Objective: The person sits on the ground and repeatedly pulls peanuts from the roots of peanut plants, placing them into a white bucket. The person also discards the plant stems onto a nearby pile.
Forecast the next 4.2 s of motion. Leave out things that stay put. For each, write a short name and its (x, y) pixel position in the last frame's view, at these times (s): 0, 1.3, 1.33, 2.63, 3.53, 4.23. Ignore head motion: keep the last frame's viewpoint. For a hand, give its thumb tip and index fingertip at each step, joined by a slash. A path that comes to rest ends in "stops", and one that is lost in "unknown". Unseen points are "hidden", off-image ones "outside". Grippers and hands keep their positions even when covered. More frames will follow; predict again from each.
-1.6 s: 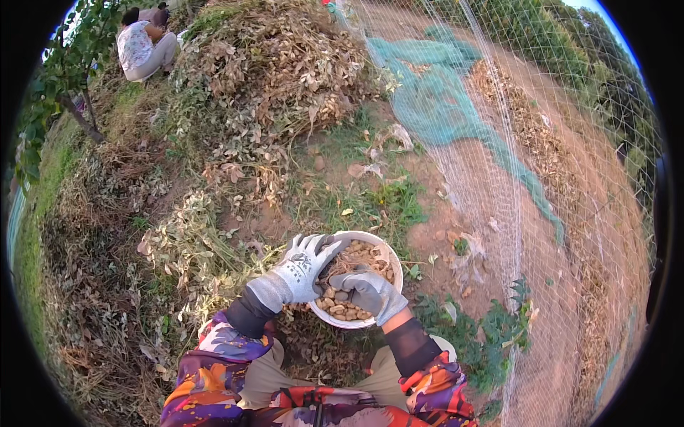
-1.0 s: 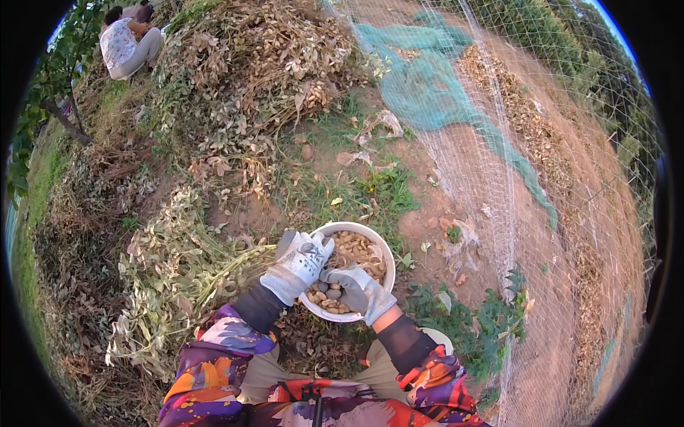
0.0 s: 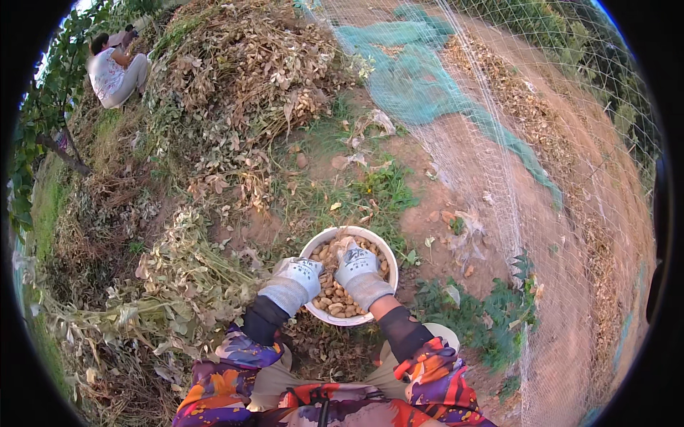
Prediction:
peanut plant with thin brown roots: (230, 301) (273, 288) (272, 288) (279, 288) (296, 281) (303, 279)
left hand: (314, 282)/(317, 275) (327, 271)/(321, 263) (329, 270)/(322, 265) (336, 271)/(326, 264) (335, 244)/(333, 255) (333, 264)/(328, 254)
right hand: (336, 272)/(343, 249) (322, 283)/(326, 271) (323, 284)/(326, 271) (328, 279)/(332, 270) (337, 260)/(334, 249) (343, 236)/(333, 247)

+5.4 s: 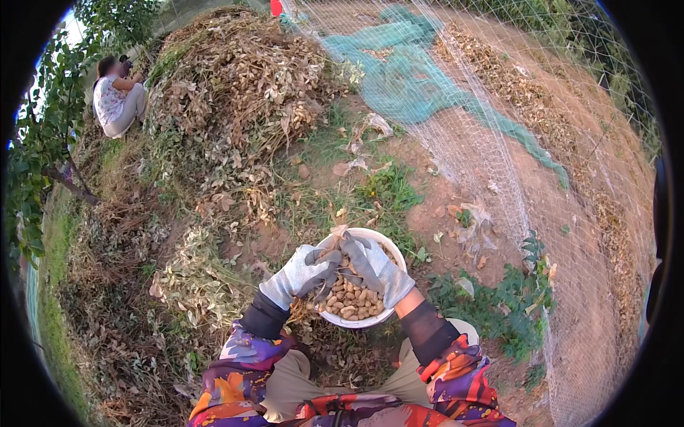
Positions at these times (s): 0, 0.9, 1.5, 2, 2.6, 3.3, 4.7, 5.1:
left hand: (335, 262)/(338, 265) (324, 257)/(318, 257) (329, 256)/(335, 265) (326, 264)/(336, 276) (334, 265)/(333, 279) (296, 224)/(313, 236) (326, 279)/(322, 261) (310, 298)/(307, 288)
right hand: (346, 234)/(333, 250) (351, 263)/(354, 243) (345, 248)/(334, 257) (325, 270)/(332, 259) (361, 227)/(351, 229) (305, 275)/(306, 251) (324, 248)/(322, 230) (359, 259)/(354, 252)

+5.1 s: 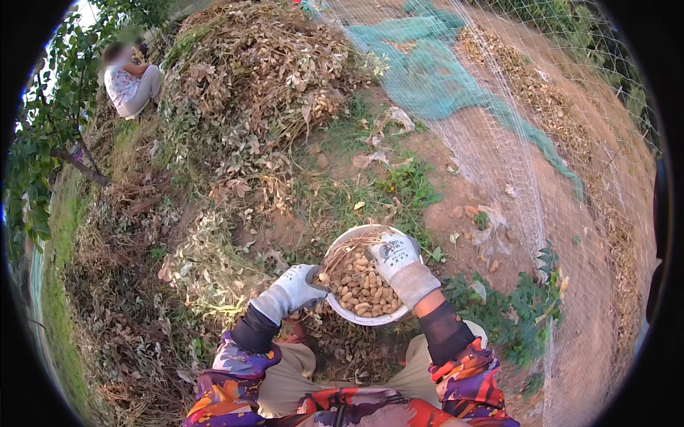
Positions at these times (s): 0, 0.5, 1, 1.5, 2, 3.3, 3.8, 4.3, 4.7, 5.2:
white bucket of peanuts: (372, 275) (370, 275) (369, 275) (369, 275) (369, 275) (369, 275) (369, 275) (368, 274) (370, 274) (371, 256)
peanut plant with thin brown roots: (314, 284) (301, 279) (301, 272) (303, 274) (305, 277) (273, 281) (137, 297) (118, 404) outside hidden
left hand: (329, 294)/(325, 283) (317, 287)/(316, 262) (316, 276)/(316, 253) (320, 274)/(312, 266) (320, 274)/(307, 268) (269, 246)/(281, 265) (140, 296)/(136, 284) (135, 412)/(127, 401) outside/(121, 423) (296, 327)/(296, 307)
right hand: (380, 257)/(375, 249) (391, 241)/(399, 232) (335, 265)/(330, 260) (361, 271)/(361, 259) (336, 267)/(337, 260) (340, 280)/(331, 264) (354, 298)/(350, 270) (347, 313)/(344, 292) (349, 312)/(348, 297) (362, 288)/(367, 280)

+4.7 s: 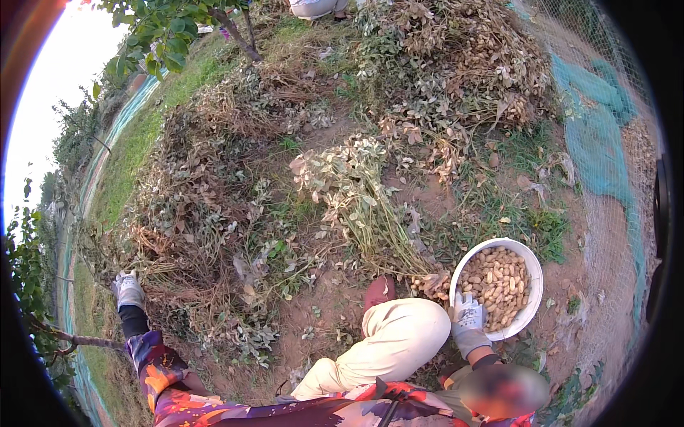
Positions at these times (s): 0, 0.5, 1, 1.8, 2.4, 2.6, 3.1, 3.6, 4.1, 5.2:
white bucket of peanuts: (496, 288) (512, 274) (516, 274) (493, 299) (489, 299) (489, 300) (491, 291) (503, 294) stops
leafy peanut plant with large pod cluster: (376, 222) (376, 222) (383, 209) (394, 263) (379, 245) (392, 272) (395, 219) (400, 199) (427, 157) (426, 200)
long scrap of dirty plastic film: (411, 219) (411, 219) (427, 249) (434, 221) (394, 194) (442, 242) (430, 182) (411, 131) (473, 206) (519, 229)
left hand: (141, 289)/(137, 270) (396, 291)/(411, 273) (412, 241)/(425, 222) (437, 271)/(432, 234) (398, 245)/(397, 222) (413, 272)/(423, 256) (389, 230)/(397, 213) (399, 218)/(418, 204) (421, 170)/(432, 150) (475, 232)/(474, 223)
right hand: (452, 308)/(459, 295) (485, 296)/(491, 292) (479, 306)/(484, 297) (443, 326)/(450, 322) (438, 324)/(444, 321) (440, 325)/(446, 321) (450, 312)/(452, 305) (516, 231)/(532, 211) (570, 230)/(565, 224) (531, 213)/(528, 209)

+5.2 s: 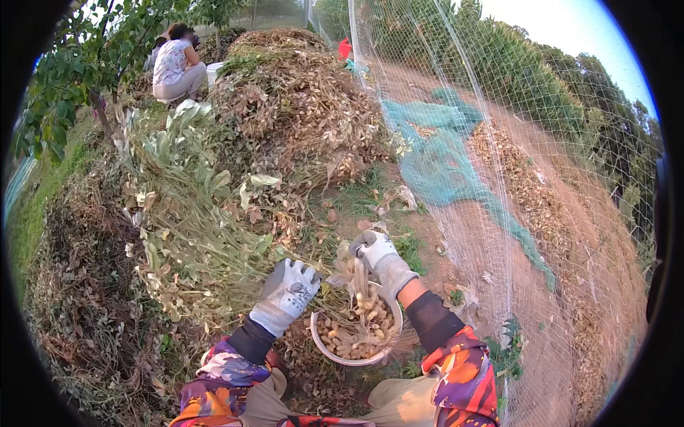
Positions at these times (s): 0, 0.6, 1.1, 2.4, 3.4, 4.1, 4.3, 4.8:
leafy peanut plant with large pod cluster: (262, 272) (285, 260) (250, 259) (302, 294) (299, 295) (313, 274) (303, 268) (309, 255)
long scrap of dirty plastic film: (353, 269) (247, 232) (146, 318) (178, 375) stops
small scrap of plastic film: hidden hidden hidden (315, 280) (287, 251) (162, 252) hidden hidden
left hand: (313, 284)/(311, 278) (328, 289)/(330, 282) (282, 265)/(290, 252) (314, 263)/(314, 261) (272, 244)/(284, 242) (245, 268)/(213, 216) (328, 298)/(319, 231) (306, 272)/(303, 248)
right hand: (358, 254)/(356, 252) (166, 208)/(163, 200) (195, 335)/(176, 308) (332, 298)/(329, 290) (340, 294)/(333, 282) (363, 288)/(361, 276) (340, 294)/(347, 276) (355, 280)/(359, 260)

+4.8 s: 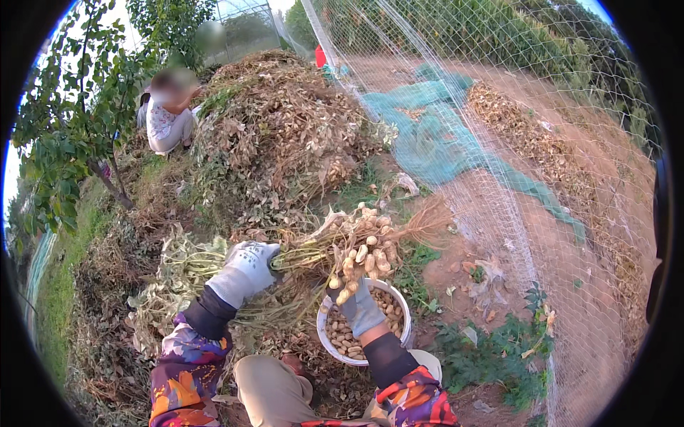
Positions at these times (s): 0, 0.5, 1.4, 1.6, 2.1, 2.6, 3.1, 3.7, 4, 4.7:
leafy peanut plant with large pod cluster: (283, 263) (219, 223) (250, 246) (255, 259) (300, 307) (306, 301) (282, 290) (278, 297) (277, 295) (271, 300)
left hand: (280, 279)/(276, 257) (211, 229)/(214, 206) (240, 247)/(251, 222) (249, 266)/(257, 241) (329, 317)/(323, 271) (334, 298)/(335, 281) (319, 303)/(317, 284) (316, 297)/(316, 284) (312, 296)/(313, 286) (315, 308)/(316, 298)
right hand: (336, 278)/(339, 258) (345, 262)/(351, 232) (340, 309)/(333, 297) (337, 310)/(334, 300) (354, 313)/(346, 308) (359, 311)/(351, 304) (363, 320)/(361, 287) (343, 314)/(326, 305) (343, 318)/(331, 307) (366, 333)/(372, 332)

